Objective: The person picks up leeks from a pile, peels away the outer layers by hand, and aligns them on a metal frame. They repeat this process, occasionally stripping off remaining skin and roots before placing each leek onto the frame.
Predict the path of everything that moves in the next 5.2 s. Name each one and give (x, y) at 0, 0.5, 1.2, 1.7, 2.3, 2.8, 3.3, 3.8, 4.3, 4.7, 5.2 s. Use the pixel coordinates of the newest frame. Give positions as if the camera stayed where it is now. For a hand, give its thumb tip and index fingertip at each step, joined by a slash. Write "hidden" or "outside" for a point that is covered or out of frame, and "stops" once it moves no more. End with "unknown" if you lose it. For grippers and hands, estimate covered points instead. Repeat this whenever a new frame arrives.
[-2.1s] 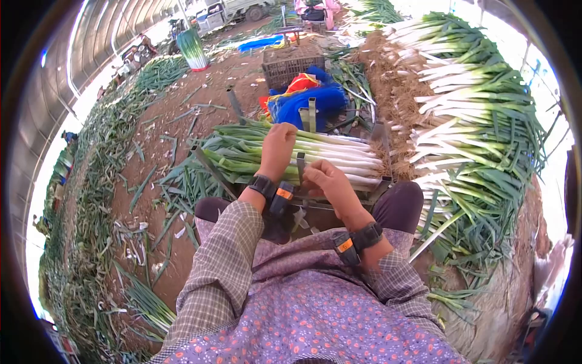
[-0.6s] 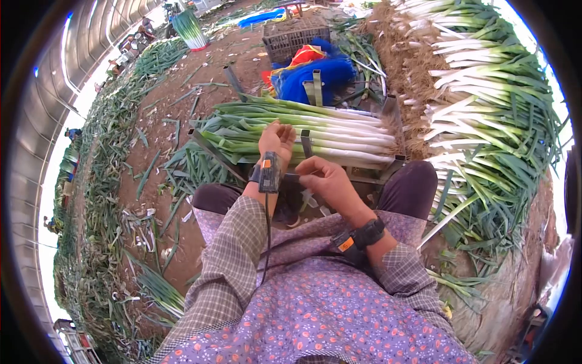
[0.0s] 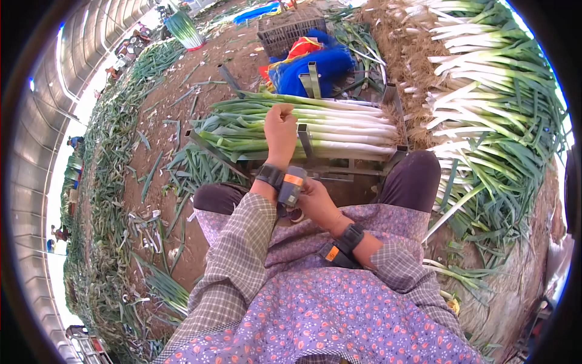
long leek: (457, 207) (457, 207) (457, 207) (457, 207) (457, 207) (465, 200) (478, 192) (514, 238) (138, 81) (231, 102) (265, 109)
left hand: (290, 117)/(291, 111) (310, 130)/(316, 127) (283, 122)/(283, 117) (269, 126)/(268, 120) (250, 120)/(250, 116) (216, 162)/(217, 163) (224, 149)/(227, 149) (223, 153)/(225, 151) (176, 146)/(182, 136) (199, 84)/(211, 84) (229, 103)/(235, 109)
right hand: (284, 195)/(282, 188) (311, 168)/(310, 165) (277, 186)/(274, 178) (269, 188)/(272, 183) (404, 161)/(407, 147) (434, 225)/(439, 232) (451, 212)/(451, 212) (501, 254)/(493, 250) (124, 175)/(140, 157) (317, 145)/(316, 131) (360, 112)/(356, 100)

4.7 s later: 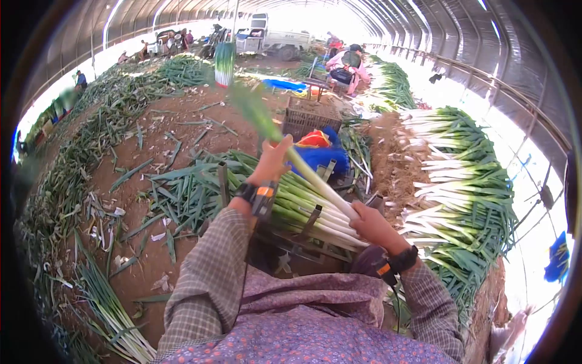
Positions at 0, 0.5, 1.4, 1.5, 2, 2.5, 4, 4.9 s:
long leek: (300, 166) (301, 182) (329, 168) (332, 149) (303, 174) (305, 179) (312, 186) (312, 186)
left hand: (286, 137)/(285, 141) (266, 160)/(263, 167) (246, 127)/(260, 127) (246, 111)/(258, 113) (267, 150)/(261, 160) (306, 186)/(308, 182) (283, 173)/(288, 166) (299, 185)/(300, 180)
right hand: (353, 221)/(353, 212) (376, 209)/(375, 202) (409, 198)/(409, 191) (401, 184)/(400, 177) (344, 195)/(344, 192) (347, 196)/(347, 193) (431, 275)/(431, 274) (413, 279)/(410, 282)

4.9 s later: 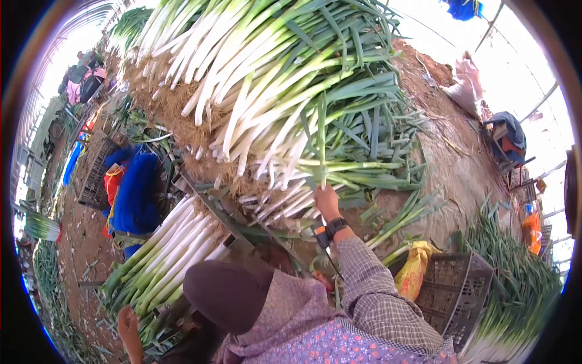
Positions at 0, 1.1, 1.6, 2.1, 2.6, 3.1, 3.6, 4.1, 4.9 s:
thick leafy leek: (323, 155) (327, 133) stops
pair of thin leeks: hidden (323, 180) (364, 173) (467, 196) (425, 214) (414, 247) (428, 216) (432, 230) (417, 242)
left hand: (131, 318)/(127, 308) (139, 332)/(137, 324) (134, 332)/(131, 323) (128, 319)/(125, 308) (333, 342)/(324, 304) (284, 323)/(284, 315) (196, 348)/(190, 357) outside (136, 352)/(129, 332)
right hand: (316, 188)/(318, 190) (313, 170)/(303, 174) (368, 161)/(367, 165) (491, 176)/(489, 184) (455, 168)/(451, 183) (430, 235)/(422, 221) (466, 181)/(462, 182) (450, 208)/(447, 208) (428, 225)/(427, 226)

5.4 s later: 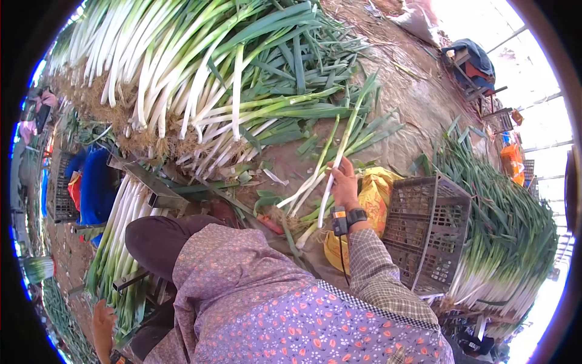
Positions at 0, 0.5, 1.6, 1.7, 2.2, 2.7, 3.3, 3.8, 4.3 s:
thick leafy leek: (238, 73) (238, 73) (238, 73) (238, 73) (235, 71) (121, 196) hidden (116, 361) (98, 323)
left hand: (109, 321)/(102, 301) (112, 320)/(106, 305) (123, 323)/(118, 306) (125, 323)/(120, 309) (128, 319)/(123, 306) (132, 329)/(123, 316) outside outside outside
right hand: (333, 169)/(337, 157) (328, 167)/(319, 168) (293, 168)/(294, 167) (265, 141)/(268, 140) (229, 110)/(232, 114) (71, 200)/(63, 244) unknown

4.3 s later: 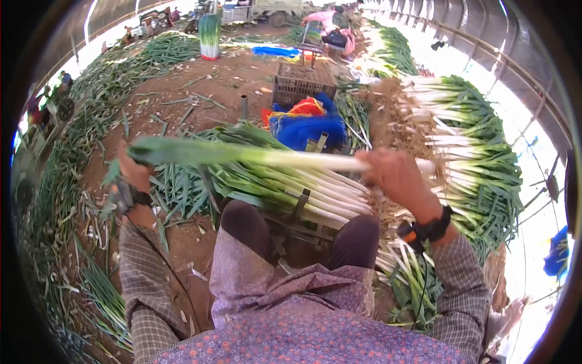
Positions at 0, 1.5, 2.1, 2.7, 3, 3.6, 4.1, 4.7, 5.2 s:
thick leafy leek: (268, 158) (293, 164) stops
slender leek: hidden hidden (439, 227) (429, 259) (421, 276) (418, 151) (298, 191) (304, 194) (305, 191)
left hand: (121, 144)/(136, 137) (287, 147)/(292, 134) (284, 130)/(290, 122) (311, 149)/(309, 145) (298, 154)/(299, 152) (271, 146)/(274, 143) (276, 168)/(278, 164) (285, 188)/(289, 182) (290, 184)/(291, 175)
right hand: (363, 175)/(361, 154) (340, 180)/(339, 173) (443, 213)/(442, 211) (415, 245)/(410, 248) (420, 273)/(418, 270) (398, 169)/(403, 160) (339, 211)/(336, 201) (350, 214)/(351, 209) (345, 213)/(349, 210)

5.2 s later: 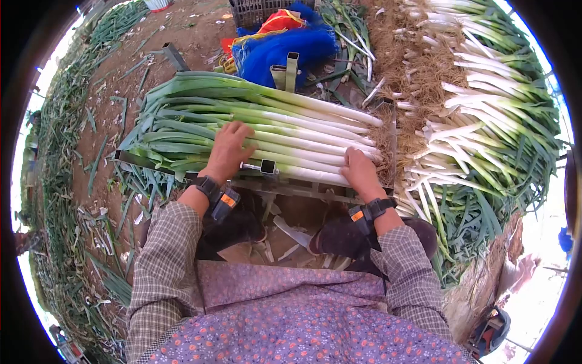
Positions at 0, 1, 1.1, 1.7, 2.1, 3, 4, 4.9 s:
slender leek: (277, 150) (312, 157) (312, 157) (312, 157) (312, 157) hidden hidden hidden
pair of leeks, one short and one long: hidden (456, 184) (456, 184) (455, 186) (453, 209) (489, 44) (113, 308) (193, 265)
left hand: (251, 147)/(250, 133) (252, 130)/(258, 110) (257, 130)/(260, 111) (257, 130)/(260, 110) (256, 132)/(260, 111) (103, 278)/(90, 249) (80, 293)/(79, 284) (57, 213)/(63, 198)
right hand: (344, 169)/(349, 163) (415, 208)/(408, 208) (418, 208)/(412, 206) (444, 171)/(442, 175) (441, 213)/(442, 212) unknown

